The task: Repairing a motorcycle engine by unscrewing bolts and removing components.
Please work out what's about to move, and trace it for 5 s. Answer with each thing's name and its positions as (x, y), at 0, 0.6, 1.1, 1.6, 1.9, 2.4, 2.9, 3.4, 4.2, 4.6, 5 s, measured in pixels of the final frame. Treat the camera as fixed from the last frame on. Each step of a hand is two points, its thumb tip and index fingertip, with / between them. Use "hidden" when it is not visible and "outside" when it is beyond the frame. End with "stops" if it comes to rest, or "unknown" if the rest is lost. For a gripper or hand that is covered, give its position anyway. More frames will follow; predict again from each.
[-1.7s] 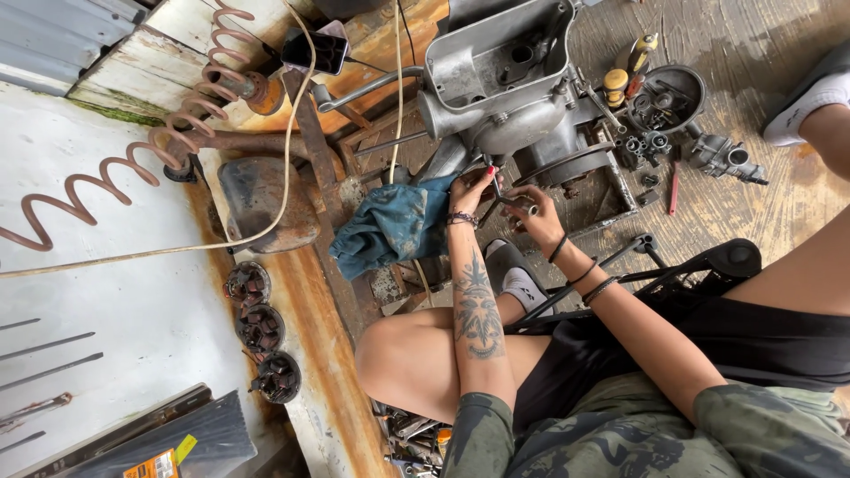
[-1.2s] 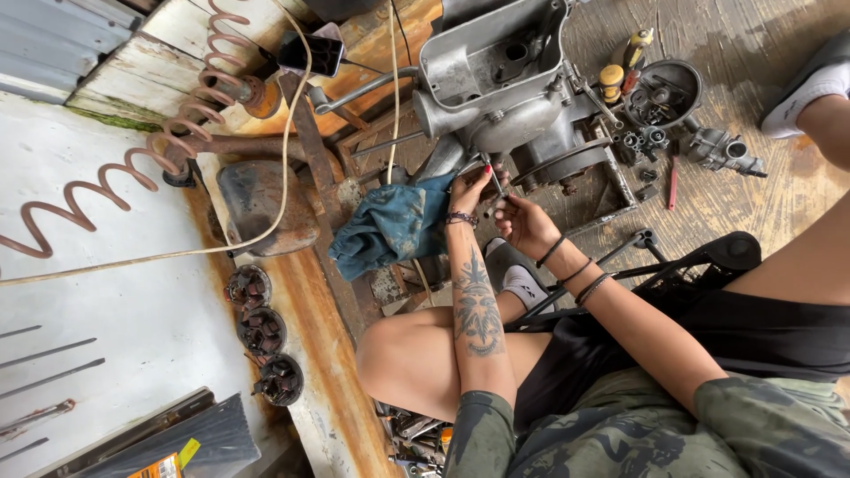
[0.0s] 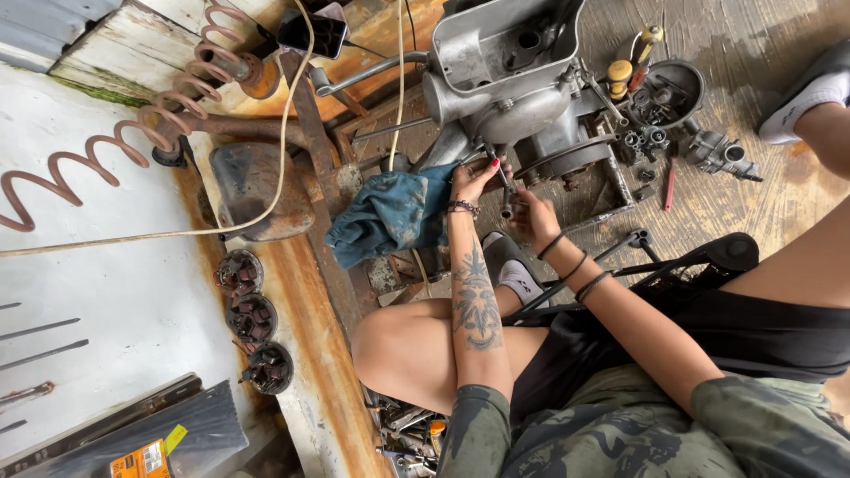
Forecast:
right hand: (515, 187)/(507, 197) (530, 178)/(503, 198) (493, 227)/(514, 190) (508, 194)/(506, 189) (535, 180)/(507, 194) (505, 221)/(517, 189) (529, 181)/(515, 195) (499, 197)/(505, 190) (524, 184)/(509, 205) (517, 186)/(501, 201) (498, 212)/(513, 196)

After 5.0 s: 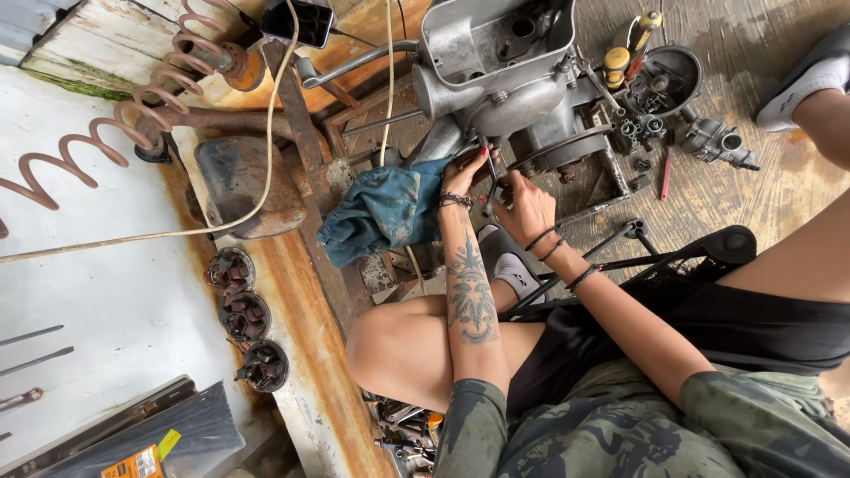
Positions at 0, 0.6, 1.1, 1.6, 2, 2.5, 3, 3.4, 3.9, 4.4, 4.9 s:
Y-shaped metal socket wrench: (495, 179) (499, 179) (491, 180) (494, 179) (494, 177) (493, 178) (487, 180) (495, 180) (490, 183) (477, 181) (478, 175)
left hand: (489, 147)/(488, 147) (495, 144)/(491, 143) (490, 145)/(485, 145) (490, 143)/(483, 142) (487, 143)/(485, 141) (486, 146)/(485, 143) (483, 151)/(482, 146) (486, 149)/(482, 143) (470, 175)/(474, 194) (474, 191)/(464, 200) (481, 179)/(461, 175)
right hand: (488, 201)/(503, 183) (504, 179)/(491, 200) (488, 199)/(500, 183) (493, 173)/(489, 176) (501, 173)/(484, 185) (485, 203)/(495, 169) (483, 193)/(488, 169) (491, 184)/(491, 172) (495, 180)/(483, 187) (470, 197)/(482, 172) (471, 182)/(471, 156)

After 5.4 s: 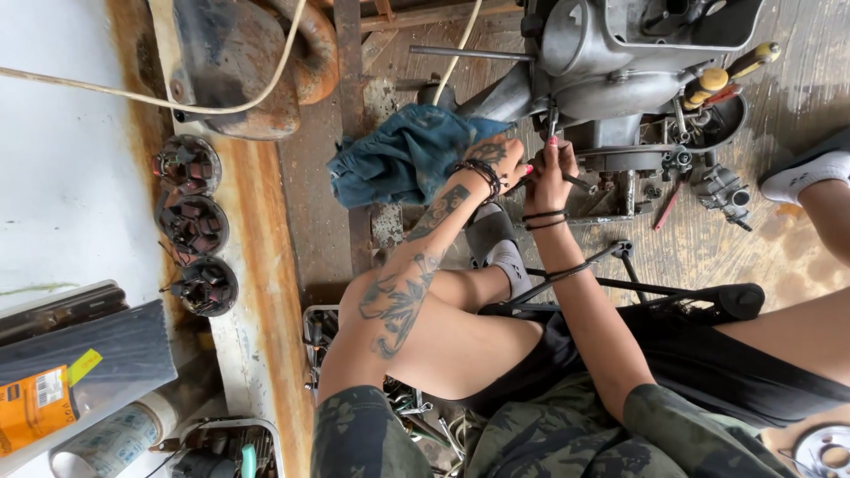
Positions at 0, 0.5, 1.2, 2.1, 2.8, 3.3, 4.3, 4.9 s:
left hand: (532, 165)/(516, 160) (535, 180)/(524, 168) (550, 169)/(532, 156) (538, 175)/(520, 172) (541, 175)/(523, 167) (536, 148)/(510, 142) (504, 80)/(494, 83) (476, 88)/(462, 49)
right hand: (555, 138)/(546, 139) (573, 147)/(539, 147) (540, 173)/(556, 135) (563, 149)/(538, 141) (538, 148)/(552, 127) (546, 135)/(555, 131) (555, 148)/(559, 145) (551, 138)/(557, 136)

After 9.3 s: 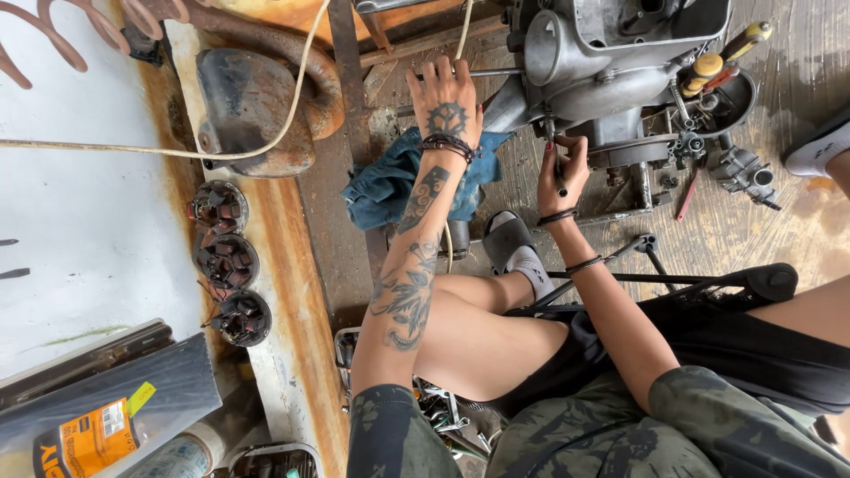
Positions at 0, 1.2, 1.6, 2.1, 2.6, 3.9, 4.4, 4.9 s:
left hand: (479, 105)/(457, 66) (459, 92)/(456, 65) (470, 98)/(457, 63) (459, 92)/(457, 67) (455, 88)/(461, 73) (464, 98)/(461, 72) (460, 95)/(459, 76) (470, 103)/(461, 74)

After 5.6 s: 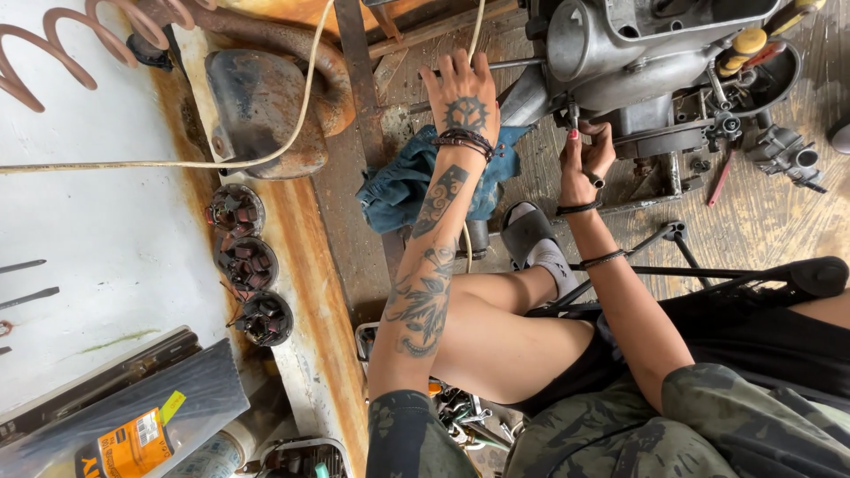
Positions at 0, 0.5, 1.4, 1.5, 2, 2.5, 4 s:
Y-shaped metal socket wrench: (580, 155) (563, 162) (575, 158) (577, 157) (583, 156) (577, 158) (574, 154)
right hand: (575, 128)/(582, 138) (560, 151)/(561, 148) (572, 134)/(580, 132) (574, 133)/(581, 129) (577, 131)/(583, 143) (579, 133)/(583, 148) (572, 132)/(579, 130)

